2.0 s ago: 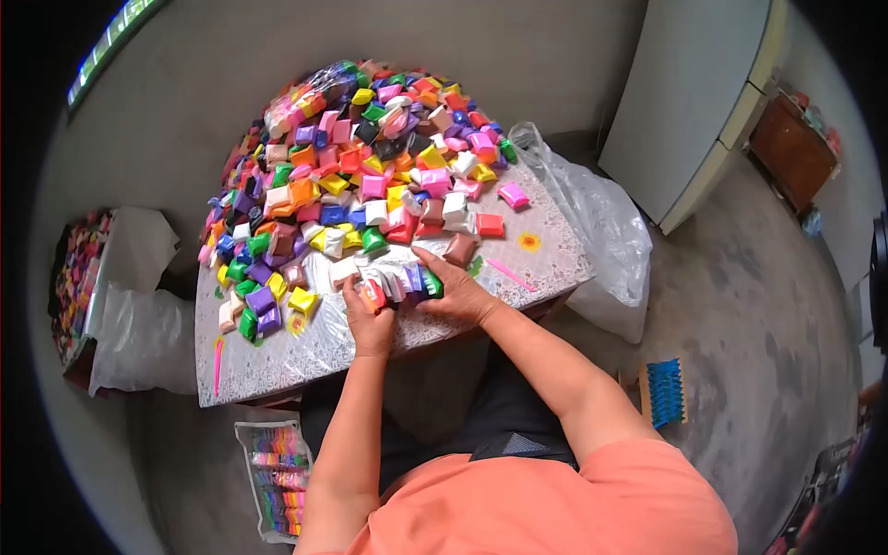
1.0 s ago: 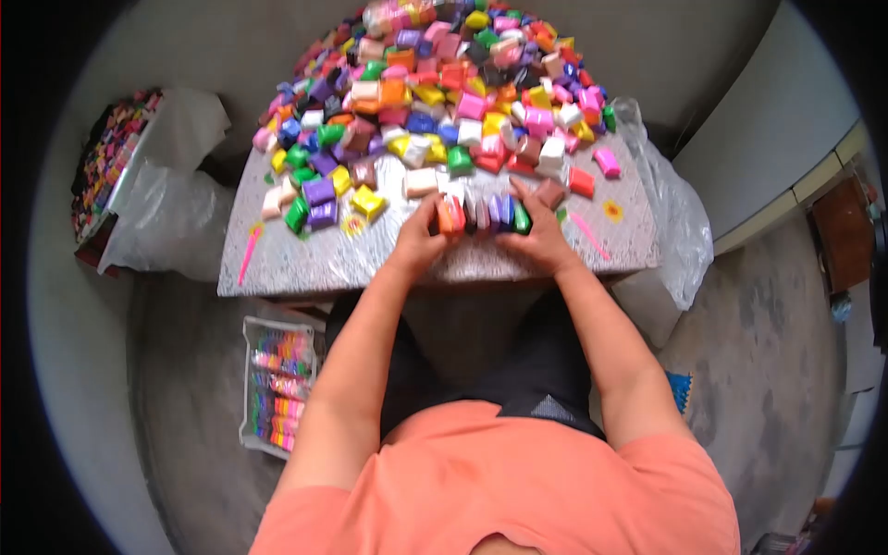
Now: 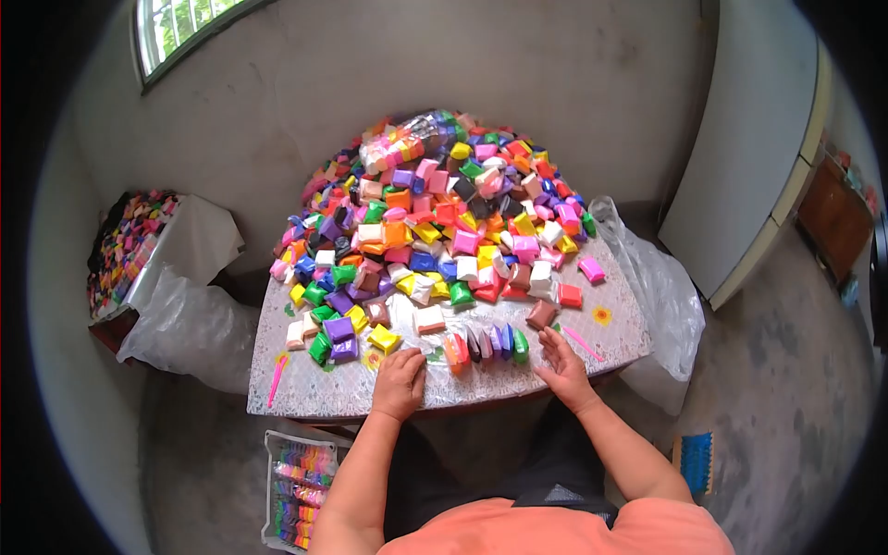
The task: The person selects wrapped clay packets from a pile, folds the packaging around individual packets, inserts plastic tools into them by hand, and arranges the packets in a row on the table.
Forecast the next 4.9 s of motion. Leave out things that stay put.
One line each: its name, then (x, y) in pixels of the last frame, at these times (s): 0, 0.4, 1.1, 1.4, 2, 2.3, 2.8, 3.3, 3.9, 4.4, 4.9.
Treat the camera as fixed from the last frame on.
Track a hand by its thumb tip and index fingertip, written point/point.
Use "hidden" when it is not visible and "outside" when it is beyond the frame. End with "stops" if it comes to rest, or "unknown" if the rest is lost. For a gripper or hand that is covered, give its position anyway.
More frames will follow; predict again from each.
yellow clay packet: (384, 339) (384, 339) (384, 339) (384, 339) (384, 339) (375, 337) (376, 356) (414, 419) (425, 419) (427, 415) (435, 364)
left hand: (420, 372)/(421, 357) (423, 369)/(425, 356) (422, 369)/(424, 355) (420, 369)/(422, 354) (418, 370)/(418, 353) (417, 376)/(417, 356) (371, 386)/(378, 366) (394, 420)/(395, 401) (403, 421)/(406, 422) (403, 410)/(407, 412) (419, 353)/(427, 345)
right hand: (533, 370)/(546, 327) (541, 363)/(545, 334) (565, 294)/(560, 285) (564, 245)/(564, 242) (482, 271)/(478, 267) (380, 351)/(379, 327) (371, 376)/(362, 332) (421, 419)/(410, 397) (436, 404)/(434, 406) (443, 428)/(446, 433) (536, 355)/(541, 336)

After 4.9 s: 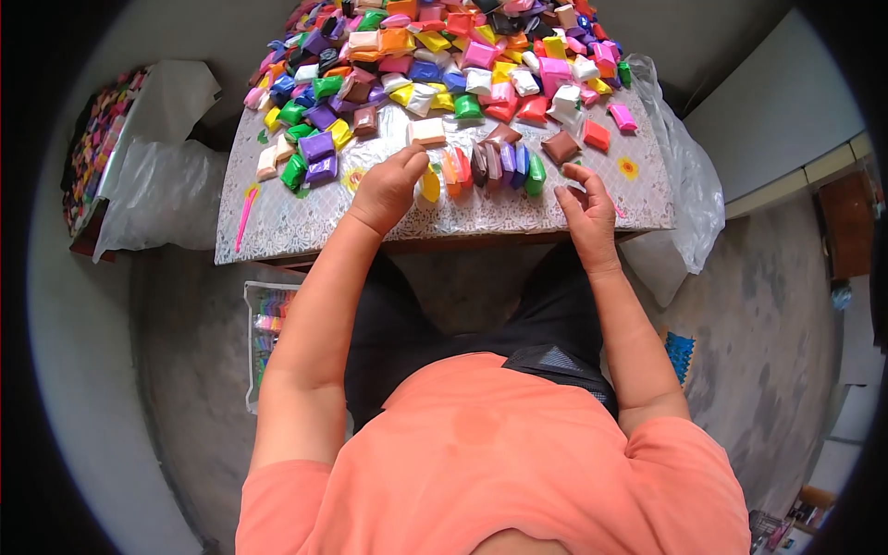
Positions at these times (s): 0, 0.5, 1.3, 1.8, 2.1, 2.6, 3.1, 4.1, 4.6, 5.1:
yellow clay packet: (430, 183) (431, 188) (440, 170) (446, 165) (443, 166) (435, 182) (433, 193) (433, 193) (433, 193) (428, 187)
left hand: (411, 169)/(423, 159) (430, 205)/(411, 159) (461, 193)/(443, 131) (472, 185)/(459, 149) (473, 192)/(450, 131) (446, 206)/(407, 157) (435, 215)/(423, 187) (429, 222)/(422, 203) (393, 196)/(374, 181) (409, 192)/(392, 155)
right hand: (557, 189)/(566, 168) (534, 204)/(560, 147) (516, 199)/(536, 136) (514, 199)/(523, 142) (513, 199)/(527, 138) (517, 196)/(542, 137) (570, 211)/(577, 179) unknown

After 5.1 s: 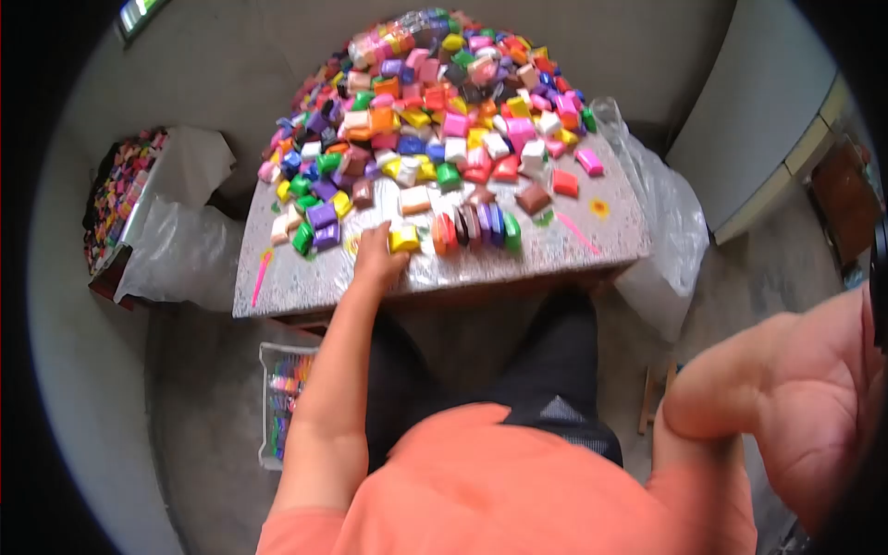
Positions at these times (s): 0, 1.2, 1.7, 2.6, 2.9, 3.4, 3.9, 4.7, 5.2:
yellow clay packet: (404, 239) (420, 228) stops
hot pink clay packet: (590, 161) (590, 161) (590, 161) (590, 161) (590, 161) (590, 161) (588, 157) (413, 317) (402, 326)
left hand: (402, 253)/(385, 221) (427, 247)/(414, 209) (432, 249)/(418, 217) (431, 252)/(416, 222) (429, 251)/(419, 222) (419, 256)/(409, 223) (398, 255)/(396, 231) (411, 312)/(420, 291) (370, 312)/(391, 303)

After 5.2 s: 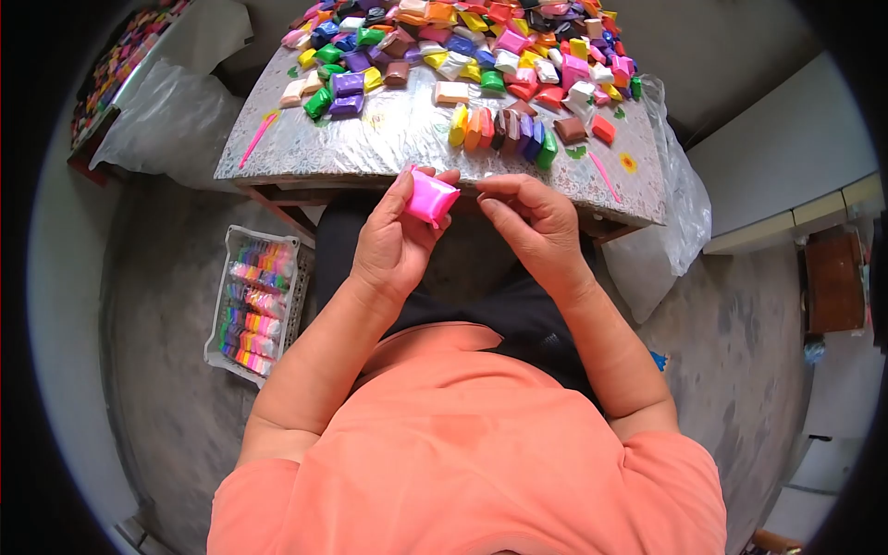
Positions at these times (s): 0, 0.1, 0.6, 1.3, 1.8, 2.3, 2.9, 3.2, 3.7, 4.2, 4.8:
hot pink clay packet: (430, 198) (439, 203) (462, 219) (450, 194) (446, 190) (441, 189) (439, 186) (443, 193) (431, 116) (436, 119) (446, 119)
left hand: (399, 173)/(424, 169) (406, 176)/(432, 172) (432, 199)/(453, 205) (428, 203)/(441, 199) (426, 195)/(433, 203) (422, 191)/(423, 199) (400, 186)/(419, 194) (418, 201)/(419, 208) (407, 109)/(418, 103) (430, 130)/(435, 108) (443, 139)/(450, 90)
right hand: (487, 208)/(482, 187) (478, 212)/(473, 191) (490, 211)/(491, 209) (480, 212)/(489, 196) (469, 212)/(474, 193) (464, 210)/(468, 192) (467, 206)/(469, 197) (467, 213)/(471, 206) (563, 153)/(564, 145) stops

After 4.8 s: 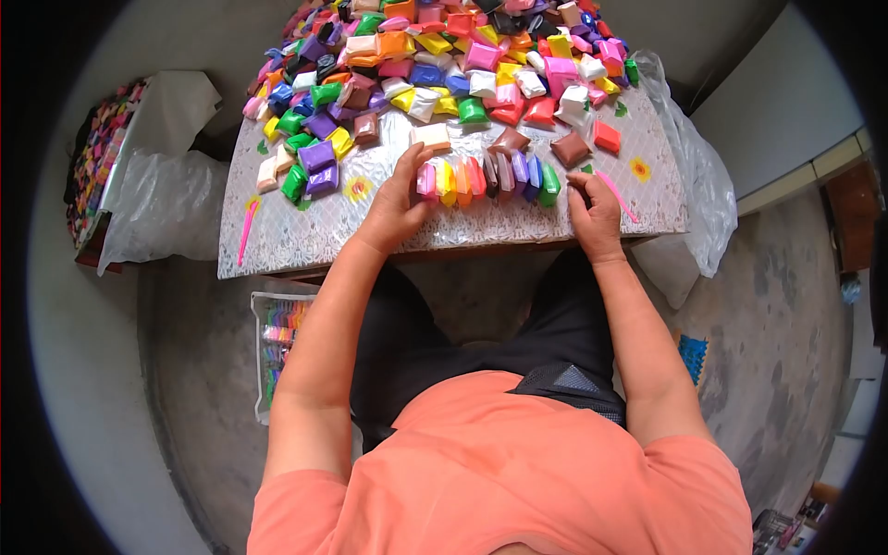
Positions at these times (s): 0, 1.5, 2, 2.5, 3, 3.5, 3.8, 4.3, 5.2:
light pink clay packet: (597, 97) (597, 97) (597, 97) (591, 95) (537, 23) (414, 252) (414, 309) (432, 327) (463, 359)
left hand: (431, 202)/(424, 146) (403, 206)/(407, 184) (398, 200)/(400, 181) (399, 206)/(398, 181) (398, 205)/(398, 183) (413, 254)/(413, 215) (396, 301)/(405, 267) (406, 316)/(412, 291) (455, 346)/(460, 330)
right hand: (573, 189)/(572, 177) (576, 188)/(575, 176) (600, 91)/(603, 82) (587, 103)/(592, 86) (531, 37)/(542, 21) (432, 273)/(418, 210) (453, 308)/(436, 263) (474, 327)/(466, 324) (474, 326)/(474, 321)

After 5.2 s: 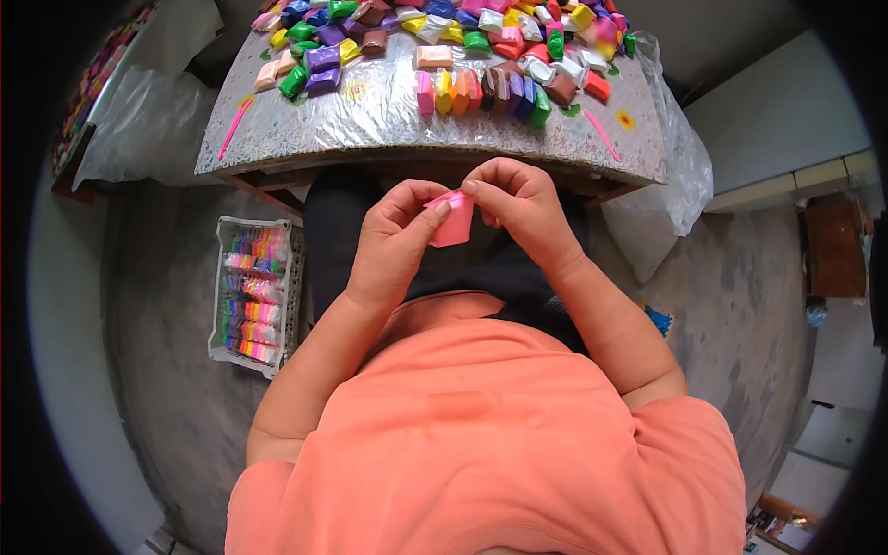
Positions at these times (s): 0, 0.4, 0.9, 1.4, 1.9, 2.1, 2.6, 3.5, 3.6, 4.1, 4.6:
light pink clay packet: (451, 219) (443, 214) (349, 151) (337, 117) (345, 121) (343, 122) (340, 127) (339, 124) (334, 129) (329, 115) (337, 127)
pink plastic clay tool: (601, 135) (599, 130) (597, 124) (597, 121) (607, 102) (441, 112) (353, 132) (357, 136) (364, 134) (364, 126) (362, 126)
left hand: (445, 203)/(451, 193) (427, 186)/(431, 185) (346, 125)/(344, 124) (338, 116)/(328, 101) (352, 127)/(347, 114) (351, 131)/(348, 118) (345, 137)/(342, 122) (341, 142)/(339, 120) (338, 141)/(338, 117) (329, 115)/(328, 102) (334, 129)/(333, 117)
right hand: (467, 186)/(465, 187) (585, 114)/(584, 113) (604, 132)/(607, 132) (606, 130)/(610, 131) (611, 114)/(610, 114) (450, 120)/(445, 109) (357, 136)/(355, 131) (365, 138)/(360, 133) (366, 136)/(366, 131) (369, 129)/(368, 125) (372, 129)/(370, 126)

